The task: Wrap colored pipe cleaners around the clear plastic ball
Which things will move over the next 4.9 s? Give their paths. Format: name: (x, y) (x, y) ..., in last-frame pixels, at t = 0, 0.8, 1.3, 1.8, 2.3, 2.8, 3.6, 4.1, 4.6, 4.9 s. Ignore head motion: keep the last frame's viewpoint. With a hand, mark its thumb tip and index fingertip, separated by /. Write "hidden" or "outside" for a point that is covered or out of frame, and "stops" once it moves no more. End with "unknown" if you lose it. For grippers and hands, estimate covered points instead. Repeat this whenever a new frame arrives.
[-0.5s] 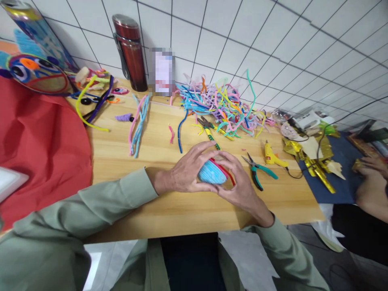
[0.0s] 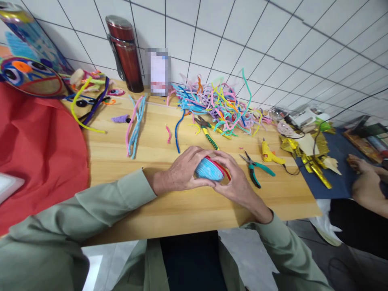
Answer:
clear plastic ball wrapped with blue and red pipe cleaners: (212, 168) (211, 167) (209, 165) (208, 164) (208, 162) (209, 161) (208, 160) (208, 158) (210, 161) (203, 161)
left hand: (213, 190)/(216, 152) (210, 179)/(214, 149) (209, 178)/(212, 149) (208, 177)/(214, 151) (208, 175)/(215, 151) (208, 176)/(218, 151) (207, 173)/(215, 150) (206, 169)/(213, 145) (208, 169)/(212, 149) (208, 165)/(205, 149)
right hand: (209, 180)/(209, 159) (208, 173)/(206, 151) (219, 166)/(214, 156) (221, 164)/(213, 159) (222, 164)/(215, 160) (222, 165)/(215, 160) (221, 165)/(216, 160) (213, 170)/(213, 155) (214, 169)/(213, 153) (211, 168)/(207, 154)

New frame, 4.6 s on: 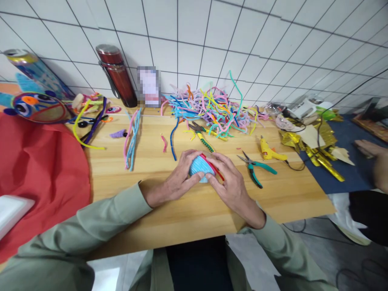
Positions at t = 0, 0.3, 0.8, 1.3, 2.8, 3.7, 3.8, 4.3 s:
clear plastic ball wrapped with blue and red pipe cleaners: (203, 167) (197, 167) (198, 166) (198, 165) (198, 166) (196, 170) stops
left hand: (202, 174)/(204, 153) (201, 170)/(198, 154) (199, 166)/(197, 154) (199, 165)/(195, 153) (197, 157)/(194, 153) (197, 160)/(194, 156) (196, 159)/(193, 155) (194, 154)/(189, 153)
right hand: (208, 173)/(205, 158) (205, 173)/(199, 159) (211, 169)/(202, 163) (213, 169)/(204, 165) (210, 168)/(203, 162) (203, 174)/(202, 169) (204, 173)/(202, 171) (205, 175)/(198, 171)

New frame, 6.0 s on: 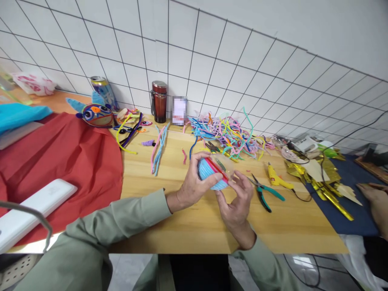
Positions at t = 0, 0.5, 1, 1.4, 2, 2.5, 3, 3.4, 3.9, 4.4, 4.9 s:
clear plastic ball wrapped with blue and red pipe cleaners: (213, 172) (218, 178) (219, 180) (218, 183) (218, 184) (219, 185) (219, 187) (219, 187) (219, 187) (218, 187) (216, 185)
left hand: (222, 175)/(209, 157) (209, 161)/(206, 166) (214, 168)/(209, 169) (217, 176)/(209, 176) (221, 178)/(215, 174) (222, 185)/(222, 171) (223, 187)/(221, 173) (223, 186)/(221, 174) (225, 193)/(221, 171) (219, 200)/(224, 174) (216, 192)/(219, 172)
right hand: (217, 187)/(227, 181) (212, 190)/(226, 181) (214, 192)/(226, 180) (214, 196)/(222, 181) (215, 197)/(219, 181) (217, 200)/(222, 182) (218, 200)/(224, 182) (217, 200)/(226, 181) (218, 201)/(233, 180) (245, 196)/(252, 177) (283, 188)/(279, 178)

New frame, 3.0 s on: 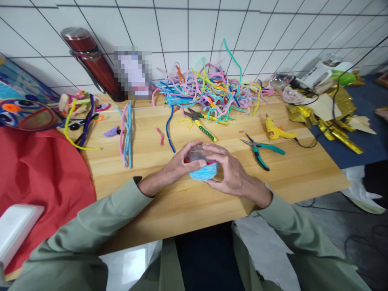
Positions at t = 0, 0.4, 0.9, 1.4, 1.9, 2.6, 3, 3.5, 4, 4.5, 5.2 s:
clear plastic ball wrapped with blue and red pipe cleaners: (202, 163) (202, 163) (201, 164) (201, 164) (199, 162) (197, 156) (197, 155) (197, 155) (198, 155) (198, 155) hidden
yellow hot glue gun: (276, 132) (276, 132) (276, 132) (276, 132) (277, 132) (271, 142) (241, 158) (235, 159) stops
left hand: (205, 163)/(204, 145) (205, 162)/(204, 146) (208, 170)/(203, 143) (206, 176)/(204, 147) (202, 168)/(200, 145) (202, 163)/(195, 139) stops
right hand: (205, 176)/(204, 158) (204, 177)/(205, 156) (205, 177)/(211, 155) (238, 162)/(244, 140) (284, 140)/(279, 130) (261, 150)/(258, 147) (241, 168)/(233, 169) (235, 168)/(226, 169) stops

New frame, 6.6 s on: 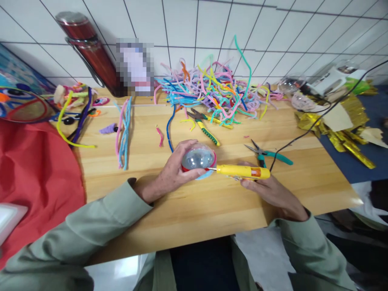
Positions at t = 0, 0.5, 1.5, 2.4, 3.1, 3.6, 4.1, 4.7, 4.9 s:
yellow hot glue gun: (242, 172) (243, 180) hidden (285, 137) stops
teal-handled needle-nose pliers: (264, 155) (264, 155) (264, 155) (254, 169) (224, 178) stops

